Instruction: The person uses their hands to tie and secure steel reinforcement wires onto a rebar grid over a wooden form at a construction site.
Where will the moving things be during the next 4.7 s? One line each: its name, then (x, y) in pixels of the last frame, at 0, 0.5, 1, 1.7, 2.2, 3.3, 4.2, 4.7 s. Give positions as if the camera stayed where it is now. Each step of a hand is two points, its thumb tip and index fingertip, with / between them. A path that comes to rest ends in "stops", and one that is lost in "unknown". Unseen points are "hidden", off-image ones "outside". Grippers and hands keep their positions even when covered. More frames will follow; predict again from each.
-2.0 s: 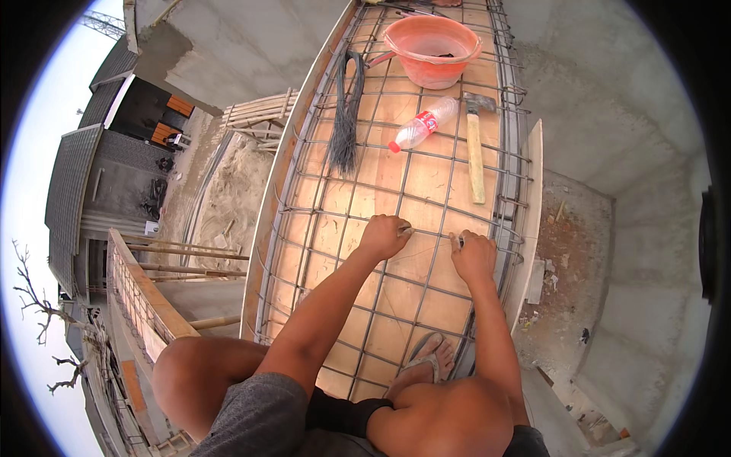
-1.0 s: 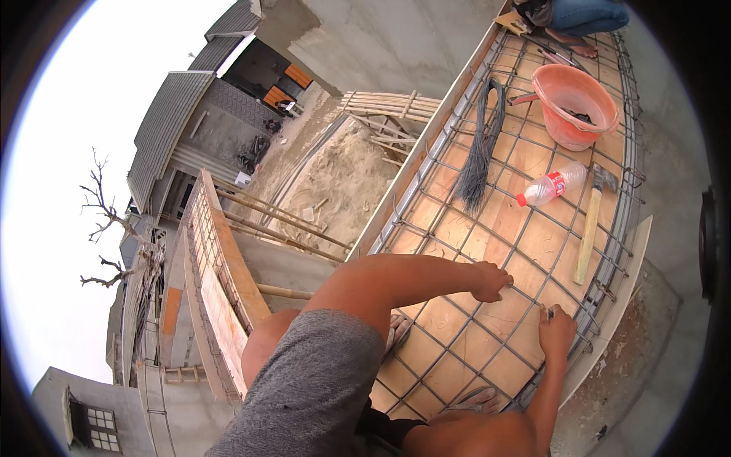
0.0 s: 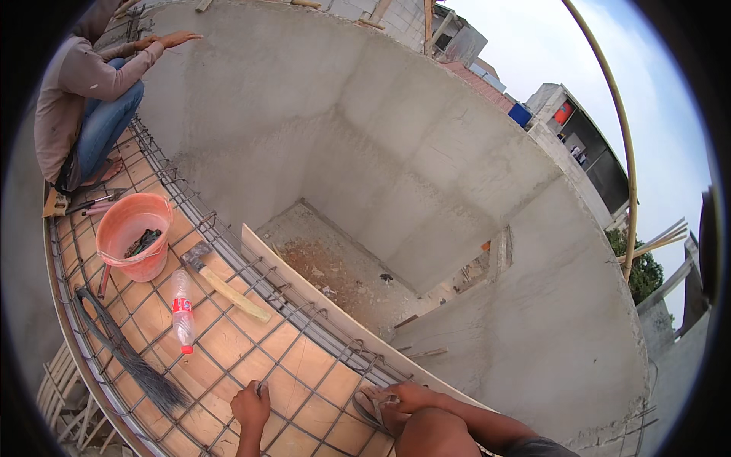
long thin steel tie wire: (299, 386) (324, 395) (405, 410) (447, 416) (449, 425) (345, 387) (401, 364) (446, 407)
left hand: (263, 385)/(258, 390) (254, 378)/(249, 378) (230, 377)/(229, 376) (400, 433)/(400, 427) (454, 415)/(454, 407) (427, 417)/(427, 405) (428, 417)/(422, 417) (430, 416)/(423, 416)
right hand: (385, 407)/(383, 398) (440, 406)/(442, 401) (515, 379)/(507, 389) (486, 410)/(473, 408) (440, 452)/(431, 451) (433, 455)/outside (436, 451)/(428, 455) outside

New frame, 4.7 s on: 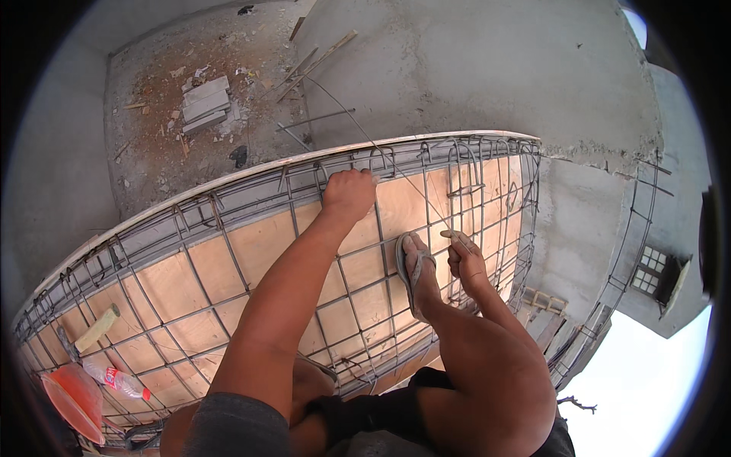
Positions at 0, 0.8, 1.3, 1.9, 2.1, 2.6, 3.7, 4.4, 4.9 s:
long thin steel tie wire: (383, 160) (367, 215) (352, 209) (378, 233) (383, 230) (371, 212) (349, 217) (374, 205) (375, 218)
left hand: (368, 184)/(359, 186) (378, 221)/(384, 203) (384, 233)/(379, 234) (380, 231)/(375, 232) (380, 226)/(378, 226) (408, 190)/(402, 189) (393, 189)/(389, 188) (398, 224)/(396, 226) (393, 222)/(387, 220)
right hand: (454, 237)/(441, 234) (396, 249)/(390, 245) (382, 255)/(379, 244) (458, 276)/(452, 276) (459, 253)/(455, 250) (401, 202)/(394, 198) (396, 250)/(400, 251) (429, 323)/(431, 318) (401, 248)/(397, 240)

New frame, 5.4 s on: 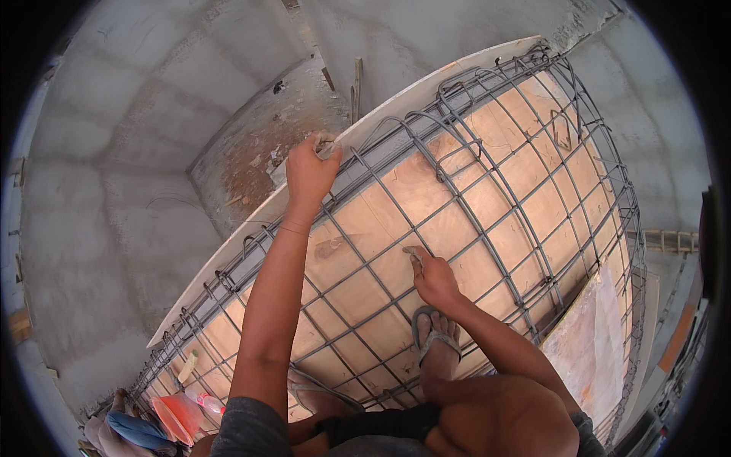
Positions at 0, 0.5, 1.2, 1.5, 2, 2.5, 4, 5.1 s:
long thin steel tie wire: (311, 211) (298, 210) (297, 213) (294, 213) (302, 224) (300, 249) (366, 244) (394, 238)
left hand: (336, 149)/(330, 138) (326, 147)/(324, 139) (330, 148)/(325, 139) (325, 151)/(322, 143) (333, 157)/(325, 147) (336, 154)/(327, 151) (382, 244)/(381, 242) (406, 236)/(403, 238)
right hand: (414, 260)/(409, 250) (411, 264)/(405, 253) (416, 272)/(412, 261) (412, 271)/(406, 262) (416, 266)/(409, 262) (420, 268)/(413, 264) (377, 219)/(375, 208) (408, 271)/(416, 252)

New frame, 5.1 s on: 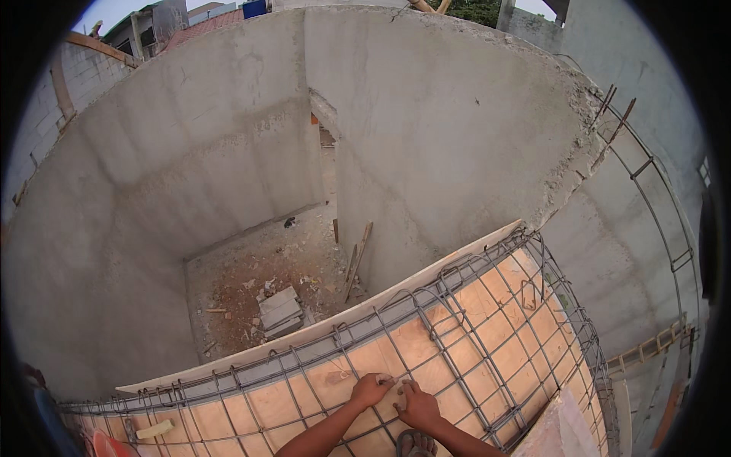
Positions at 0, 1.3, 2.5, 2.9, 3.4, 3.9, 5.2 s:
long thin steel tie wire: (383, 380) (391, 381) (392, 371) (395, 376) (369, 378) (380, 371) (351, 376)
right hand: (392, 405)/(400, 392) (391, 386)/(389, 382) (407, 371)/(404, 364) (411, 388)/(414, 384) (369, 394)/(368, 388) (395, 372)/(391, 365) (375, 350)/(369, 345)

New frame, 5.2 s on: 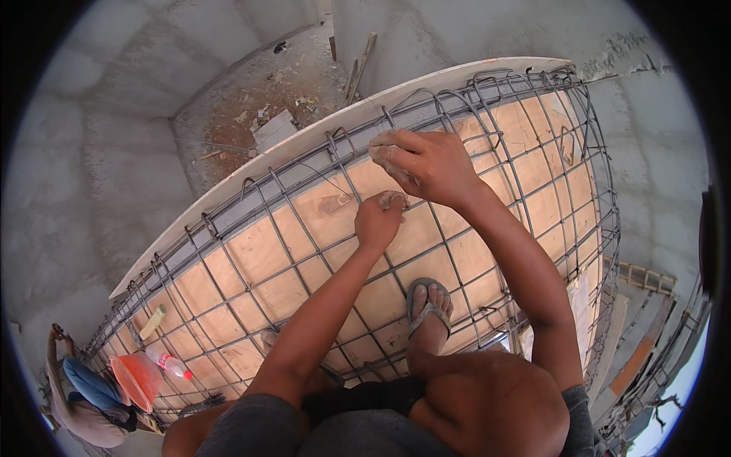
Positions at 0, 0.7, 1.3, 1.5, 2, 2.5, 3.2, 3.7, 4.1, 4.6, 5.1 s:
long thin steel tie wire: (360, 200) (350, 205) (353, 198) (351, 201) (343, 208) (342, 210) (346, 200) (334, 215) (335, 206) (334, 221) (340, 212)
left hand: (401, 198)/(401, 201) (394, 189)/(396, 189) (405, 174)/(408, 172) (409, 178)/(410, 178) (408, 177)/(406, 176) (409, 180)/(409, 178) (393, 170)/(398, 162) (389, 166)/(391, 163) (386, 169)/(390, 163) (398, 153)/(397, 149) (396, 135)/(396, 142)
right hand: (396, 162)/(387, 155) (413, 181)/(407, 173) (410, 153)/(402, 149) (408, 150)/(400, 147) (395, 135)/(402, 128) (396, 134)/(400, 129) (416, 120)/(417, 117) (415, 117)/(416, 116) (416, 119)/(422, 119) (414, 131)/(415, 116) (404, 128)/(409, 115)

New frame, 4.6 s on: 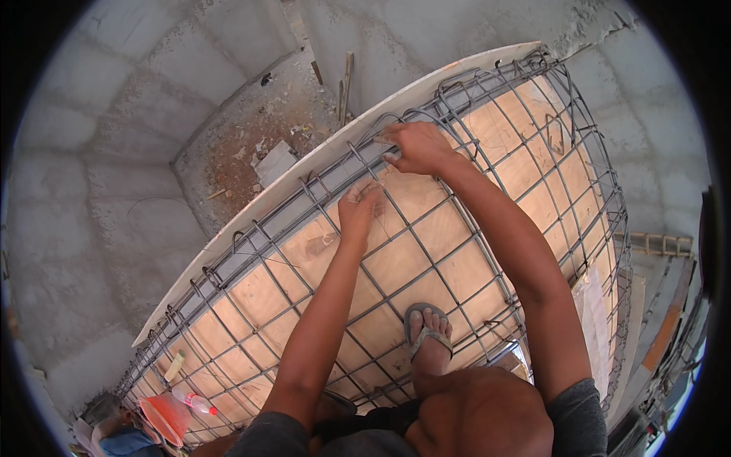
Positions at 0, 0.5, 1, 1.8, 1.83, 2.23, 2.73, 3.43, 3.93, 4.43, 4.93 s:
long thin steel tie wire: (326, 260) (329, 251) (322, 271) (326, 247) (326, 247) (327, 250) (337, 236) (307, 257) (327, 249) (356, 156) (121, 240)
left hand: (377, 184)/(377, 179) (372, 166)/(376, 172) (373, 167)/(377, 169) (370, 163)/(389, 167) (369, 163)/(388, 167) (370, 171)/(384, 175) (370, 166)/(382, 165) (374, 156)/(392, 166) (370, 221)/(370, 222) (261, 332)/(249, 317) (229, 254)/(214, 234)
right hand: (390, 158)/(389, 143) (379, 158)/(383, 143) (379, 160)/(392, 157) (371, 152)/(388, 154) (370, 151)/(386, 153) (397, 185)/(393, 175) (380, 154)/(379, 148) (389, 143)/(396, 138) (381, 159)/(391, 151) (362, 144)/(374, 137) (114, 241)/(139, 234)

